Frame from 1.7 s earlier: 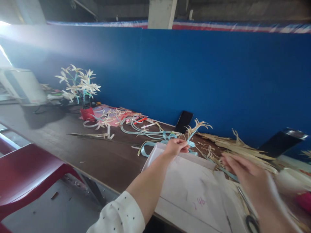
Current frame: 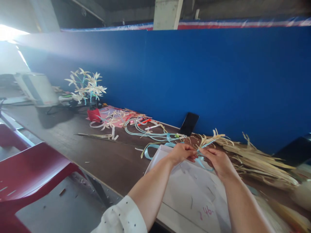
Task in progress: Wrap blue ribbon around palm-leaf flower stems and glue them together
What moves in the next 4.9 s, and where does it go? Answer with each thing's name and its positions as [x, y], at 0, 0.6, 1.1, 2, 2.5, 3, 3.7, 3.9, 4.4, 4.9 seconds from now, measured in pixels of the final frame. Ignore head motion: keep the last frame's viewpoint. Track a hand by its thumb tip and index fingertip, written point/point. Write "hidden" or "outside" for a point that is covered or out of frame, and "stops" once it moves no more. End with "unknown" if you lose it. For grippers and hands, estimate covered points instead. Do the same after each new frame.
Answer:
palm-leaf flower sprig with blue-wrapped stem: [209, 140] [210, 141] [214, 144] [211, 145] [215, 144] [213, 143] [215, 142] [215, 142] [215, 140] [213, 139]
left hand: [200, 152]/[197, 154] [198, 154]/[198, 154] [183, 134]/[182, 129] [144, 132]/[142, 132] [200, 154]/[202, 154] [199, 152]/[201, 151] [199, 152]/[202, 152] [199, 152]/[202, 152] [200, 151]/[202, 152] [198, 150]/[199, 152]
right hand: [200, 150]/[199, 152] [200, 151]/[199, 150] [204, 151]/[205, 154] [202, 151]/[202, 154] [204, 151]/[207, 157] [204, 151]/[205, 155] [205, 150]/[209, 156] [205, 151]/[209, 156] [205, 151]/[211, 157] unknown

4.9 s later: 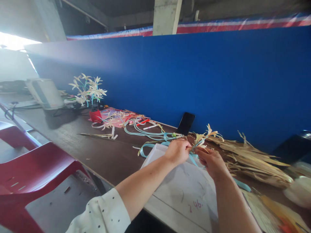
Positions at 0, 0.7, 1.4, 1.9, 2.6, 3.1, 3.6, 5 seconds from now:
palm-leaf flower sprig with blue-wrapped stem: [205, 137] [206, 136] [206, 136] [203, 134] [203, 135] [201, 135] [196, 133] [190, 133]
small palm-leaf flower: [199, 140] [200, 138] [201, 138] [198, 136] [198, 137] [196, 137] [192, 135] hidden
light blue ribbon: [192, 159] [193, 159] [193, 159] [193, 158] [192, 158] [191, 158] [190, 157] [185, 151]
left hand: [190, 147]/[192, 150] [190, 146]/[191, 150] [192, 147]/[193, 149] [191, 146]/[192, 148] [191, 149]/[190, 150] [191, 147]/[191, 150] [188, 146]/[188, 150] [182, 146]/[184, 150]

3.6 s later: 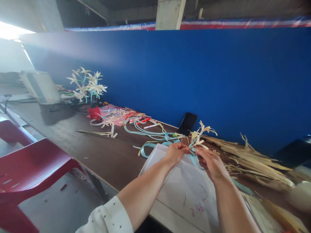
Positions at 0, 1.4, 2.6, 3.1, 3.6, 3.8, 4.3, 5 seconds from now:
light blue ribbon: [193, 159] [188, 152] [191, 159] [193, 161] stops
right hand: [196, 149]/[194, 150] [190, 149]/[188, 147] unknown

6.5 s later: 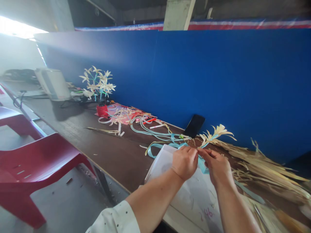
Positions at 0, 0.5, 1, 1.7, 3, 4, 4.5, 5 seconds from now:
palm-leaf flower sprig with blue-wrapped stem: [212, 137] [219, 139] [212, 137] [207, 135] [210, 136] [215, 138] [211, 139] [210, 138]
light blue ribbon: [202, 164] [205, 165] [205, 164] [198, 157] [204, 168] [202, 169] [203, 165] [201, 163]
right hand: [199, 149]/[200, 149] [206, 151]/[205, 150] [202, 151]/[202, 152] [201, 153]/[198, 151] [203, 154]/[204, 149] [206, 153]/[207, 155] [202, 150]/[201, 150] [198, 149]/[199, 151]

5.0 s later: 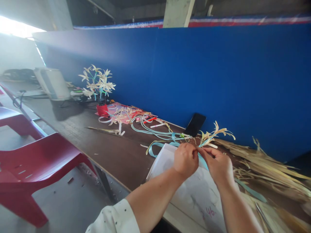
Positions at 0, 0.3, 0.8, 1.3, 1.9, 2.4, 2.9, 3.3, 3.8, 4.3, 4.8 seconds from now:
palm-leaf flower sprig with blue-wrapped stem: [211, 137] [214, 136] [216, 137] [213, 136] [209, 135] [219, 137] [217, 137] [220, 136] [215, 135] [213, 134] [217, 133]
left hand: [195, 151]/[195, 154] [200, 151]/[200, 153] [204, 149]/[203, 154] [199, 152]/[199, 154] [195, 151]/[195, 155] [204, 152]/[204, 152] [204, 152]/[203, 154] [203, 147]/[204, 154] [204, 152]/[201, 154] [202, 152]/[200, 154] [203, 147]/[202, 152]
right hand: [199, 148]/[200, 149] [202, 148]/[203, 149] [204, 151]/[203, 148] [203, 149]/[203, 151] [199, 148]/[199, 148] [205, 148]/[206, 147] [203, 149]/[204, 150] [206, 149]/[206, 148] [204, 150]/[205, 149] [204, 149]/[204, 150] [207, 148]/[204, 146]

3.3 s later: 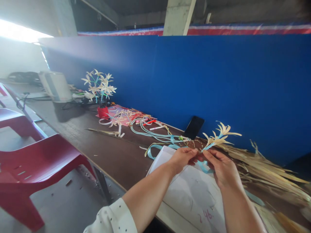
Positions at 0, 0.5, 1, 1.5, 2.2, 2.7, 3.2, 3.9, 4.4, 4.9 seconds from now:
palm-leaf flower sprig with blue-wrapped stem: [217, 138] [212, 137] [210, 137] [214, 136] [212, 135] [210, 134] [211, 137] [216, 139] [215, 139] [212, 138]
left hand: [201, 150]/[202, 156] [201, 154]/[198, 156] [200, 154]/[198, 156] [200, 149]/[200, 155] [201, 151]/[197, 155] [201, 153]/[197, 154] [198, 151]/[195, 154] [201, 152]/[198, 156] [202, 153]/[198, 156] [199, 152]/[196, 154]

